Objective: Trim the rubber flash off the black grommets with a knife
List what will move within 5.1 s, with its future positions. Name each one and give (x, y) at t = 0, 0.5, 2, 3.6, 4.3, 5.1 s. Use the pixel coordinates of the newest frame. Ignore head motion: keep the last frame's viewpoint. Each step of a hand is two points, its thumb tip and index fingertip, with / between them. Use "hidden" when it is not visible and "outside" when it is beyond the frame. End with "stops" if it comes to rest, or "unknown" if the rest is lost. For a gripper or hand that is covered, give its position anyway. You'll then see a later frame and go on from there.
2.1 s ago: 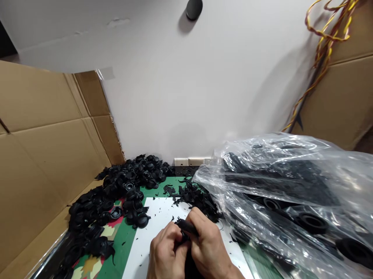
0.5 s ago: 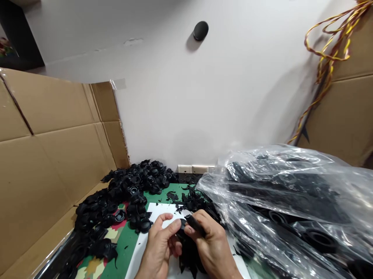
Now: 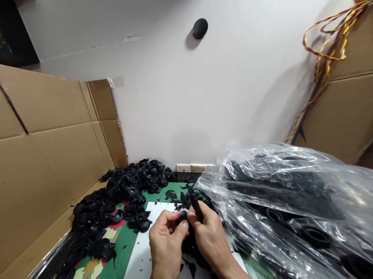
black-handled trimming tool: (196, 208) (206, 200) (187, 217) (183, 244) (199, 224) (199, 221)
black rubber grommet: (182, 217) (182, 240) (179, 269) (170, 237) (155, 235) (163, 237)
black molded rubber grommet sheet: (192, 250) (192, 250) (189, 248) (223, 250) stops
left hand: (189, 222)/(182, 218) (186, 240)/(177, 233) (174, 250)/(174, 250) unknown
right hand: (191, 215)/(194, 221) (198, 203)/(199, 208) (192, 218)/(190, 223) (178, 243)/(178, 253) (197, 222)/(193, 225) (188, 218)/(186, 228)

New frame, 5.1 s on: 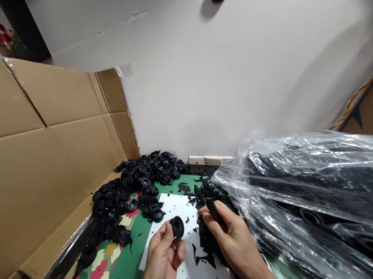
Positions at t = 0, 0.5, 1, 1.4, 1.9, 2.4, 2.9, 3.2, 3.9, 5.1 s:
black-handled trimming tool: (216, 215) (210, 216) (190, 237) (218, 210) (220, 206) (203, 225) (200, 223) (200, 223) (201, 223) (226, 206)
black rubber grommet: (177, 228) (176, 228) (181, 230) (180, 233) (178, 232) (179, 232) (182, 234) (182, 235) (178, 233) (177, 232)
left hand: (172, 221)/(175, 231) (169, 224)/(178, 234) (184, 230)/(183, 223) (177, 227)/(183, 239) (174, 230)/(182, 227) (176, 228)/(180, 223) (179, 229)/(185, 225) (178, 229)/(185, 227) (176, 230)/(180, 226) (175, 228)/(181, 233)
right hand: (203, 211)/(201, 221) (197, 220)/(200, 233) (202, 236)/(194, 244) (212, 216)/(209, 221) (207, 205)/(210, 223) (195, 232)/(199, 243) (190, 235)/(193, 250) (184, 229)/(189, 256) (186, 231)/(193, 247) (211, 200)/(208, 214)

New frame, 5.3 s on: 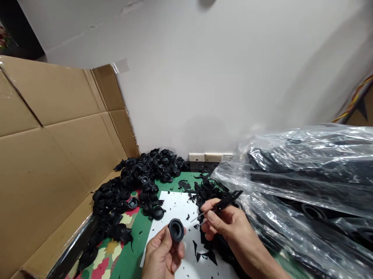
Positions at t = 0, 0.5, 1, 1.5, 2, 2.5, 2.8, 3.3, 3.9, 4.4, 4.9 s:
black-handled trimming tool: (222, 205) (216, 223) (212, 229) (227, 245) (217, 228) (213, 233) (212, 242) (215, 214) (213, 232) (214, 213) (198, 217)
black rubber grommet: (176, 230) (177, 230) (177, 229) (174, 234) (177, 233) (182, 234) stops
left hand: (173, 228)/(180, 231) (174, 229)/(179, 231) (172, 228)/(178, 232) (172, 234)/(178, 228) (174, 231)/(177, 237) (177, 232)/(179, 244) (179, 232)/(181, 246) (177, 230)/(179, 244) (176, 231)/(179, 246) (175, 230)/(177, 244) (173, 231)/(176, 242)
right hand: (204, 208)/(204, 211) (194, 229)/(195, 229) (193, 230)/(194, 233) (203, 232)/(199, 239) (194, 231)/(193, 231) (191, 233)/(192, 236) (190, 235)/(191, 242) (197, 219)/(199, 223) (191, 233)/(193, 239) (200, 216)/(201, 224) (188, 222)/(188, 231)

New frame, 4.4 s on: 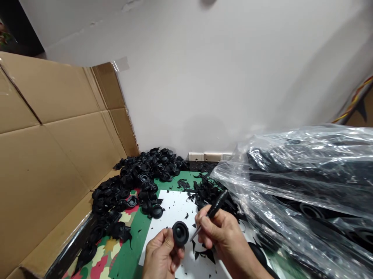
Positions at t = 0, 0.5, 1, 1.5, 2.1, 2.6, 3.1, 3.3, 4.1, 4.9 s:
black-handled trimming tool: (213, 211) (196, 215) (197, 214) (201, 215) (203, 214) (205, 216) (203, 216) (206, 214) (205, 213) (203, 209)
black rubber grommet: (180, 233) (180, 234) (186, 233) (188, 230) (190, 230) (190, 229) (190, 230) (192, 228) (189, 227) (188, 222)
left hand: (173, 228)/(176, 241) (171, 228)/(174, 239) (183, 228)/(176, 227) (186, 229)/(188, 233) (188, 229)/(186, 232) (190, 228)/(188, 231) (188, 228)/(184, 235) (189, 226)/(188, 231) (188, 228)/(187, 234) (185, 216)/(179, 228)
right hand: (198, 214)/(200, 222) (186, 220)/(186, 229) (183, 221)/(190, 233) (185, 221)/(190, 232) (188, 217)/(196, 230) (188, 217)/(196, 230) (187, 218)/(195, 230) (188, 217)/(196, 229) (189, 215)/(197, 228) (192, 208)/(198, 229)

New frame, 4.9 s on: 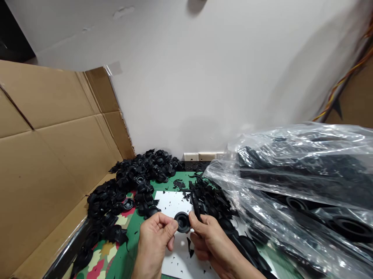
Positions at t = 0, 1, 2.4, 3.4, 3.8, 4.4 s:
black-handled trimming tool: (196, 208) (195, 214) (199, 213) (192, 225) (197, 218) (196, 220)
black rubber grommet: (182, 222) (181, 229) (186, 225) (177, 233) stops
left hand: (179, 217)/(174, 229) (172, 225)/(180, 231) (162, 218)/(159, 237) (179, 241)/(175, 221) (177, 236)/(172, 226) (174, 234)/(176, 229)
right hand: (186, 208)/(192, 228) (180, 222)/(189, 233) (183, 217)/(193, 229) (177, 229)/(183, 239) (182, 224)/(192, 238) (181, 224)/(189, 240)

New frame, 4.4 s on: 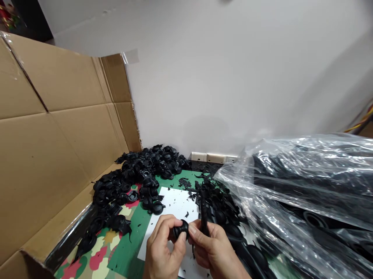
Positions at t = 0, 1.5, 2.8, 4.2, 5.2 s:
black-handled trimming tool: (204, 219) (217, 221) (214, 221) (211, 220) (213, 215)
black rubber grommet: (181, 229) (180, 236) (178, 242) (180, 239) (177, 231)
left hand: (179, 230)/(182, 226) (178, 234)/(183, 233) (179, 240)/(185, 238) (182, 239)/(187, 237) (179, 236)/(178, 226)
right hand: (189, 222)/(194, 238) (193, 227)/(194, 228) (192, 229)/(193, 232) (193, 225)/(192, 227) (201, 209)/(200, 224)

